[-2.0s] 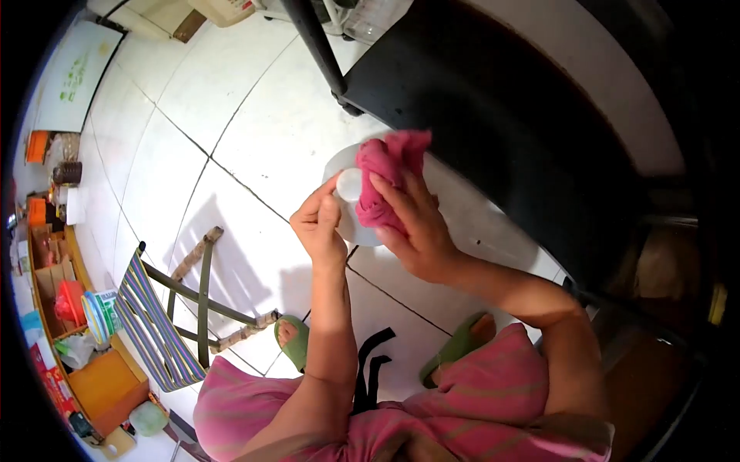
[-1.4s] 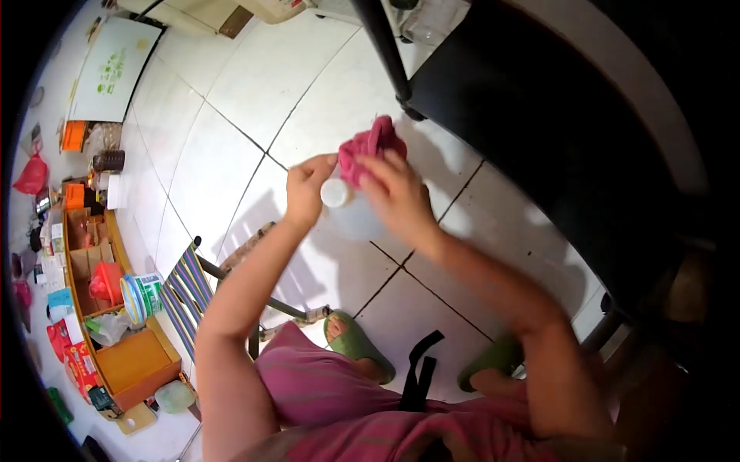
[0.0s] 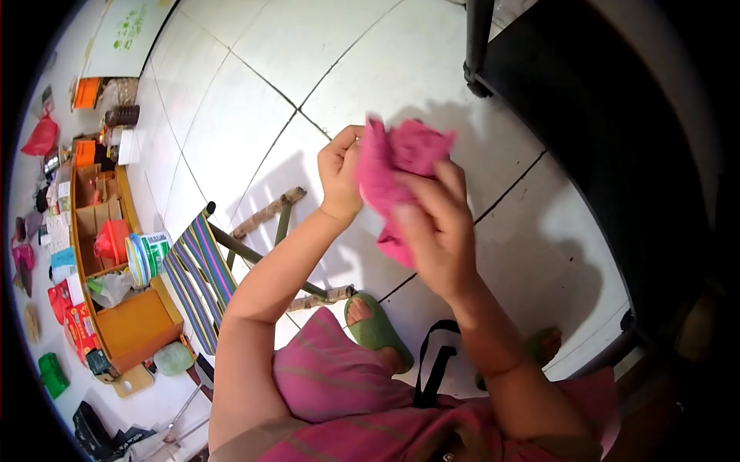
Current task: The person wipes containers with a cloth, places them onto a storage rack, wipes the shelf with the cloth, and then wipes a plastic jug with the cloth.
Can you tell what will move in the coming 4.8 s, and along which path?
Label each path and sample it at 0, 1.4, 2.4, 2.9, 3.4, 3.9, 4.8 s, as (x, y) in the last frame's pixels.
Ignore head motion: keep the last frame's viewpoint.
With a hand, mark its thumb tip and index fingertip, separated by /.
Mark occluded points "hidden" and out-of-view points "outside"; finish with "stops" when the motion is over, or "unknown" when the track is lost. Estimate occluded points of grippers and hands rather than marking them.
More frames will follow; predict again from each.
translucent white plastic jug: hidden (410, 154) (423, 136) (408, 170) (404, 186) (377, 192) (384, 179)
pink cloth: (395, 171) (444, 109) (466, 173) (460, 189) (435, 191) (402, 176) (397, 224)
left hand: (363, 140)/(380, 134) (371, 144)/(383, 131) (425, 178)/(373, 146) (332, 128)/(377, 135) (353, 165)/(362, 166) (347, 165)/(339, 182) (338, 163)/(334, 160)
right hand: (395, 207)/(397, 174) (454, 121)/(455, 99) (445, 178)/(452, 163) (463, 177)/(461, 150) (434, 182)/(433, 162) (399, 186)/(395, 159) (374, 246)/(381, 221)

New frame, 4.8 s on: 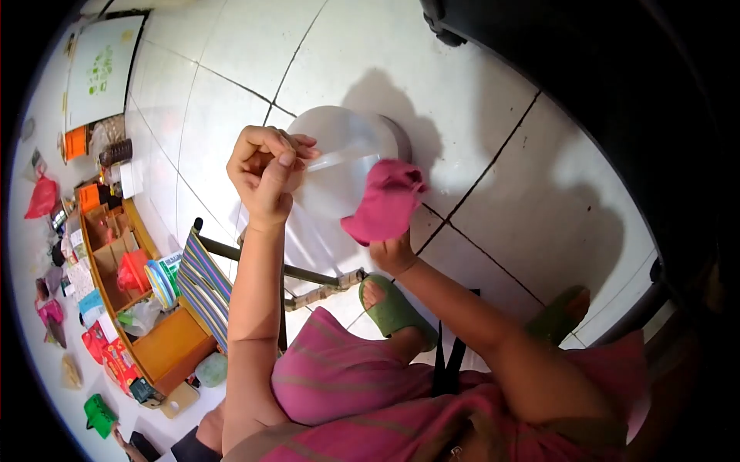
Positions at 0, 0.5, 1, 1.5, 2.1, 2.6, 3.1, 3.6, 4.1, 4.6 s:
translucent white plastic jug: (343, 159) (343, 168) (343, 185) (334, 172) (348, 172) (347, 178) (344, 178) (341, 179) (332, 174) (316, 186)
pink cloth: (386, 201) (405, 149) (341, 133) (382, 141) (405, 143) (365, 121) (347, 176) (418, 188) (395, 147) (353, 158)
left hand: (289, 155)/(284, 153) (298, 175)/(298, 168) (281, 159)/(286, 145) (283, 166)/(292, 154) (294, 168)/(300, 172) (274, 157)/(285, 150) (289, 170)/(285, 166) (304, 154)/(296, 157) (286, 174)/(278, 175) (272, 173)/(265, 154)
right hand: (366, 228)/(368, 201) (408, 137)/(401, 125) (349, 138)/(332, 106) (389, 151)/(381, 125) (402, 123)/(376, 125) (352, 101)/(326, 118) (334, 195)/(322, 149) (390, 158)/(388, 133) (359, 132)/(344, 124) (311, 122)/(294, 124)

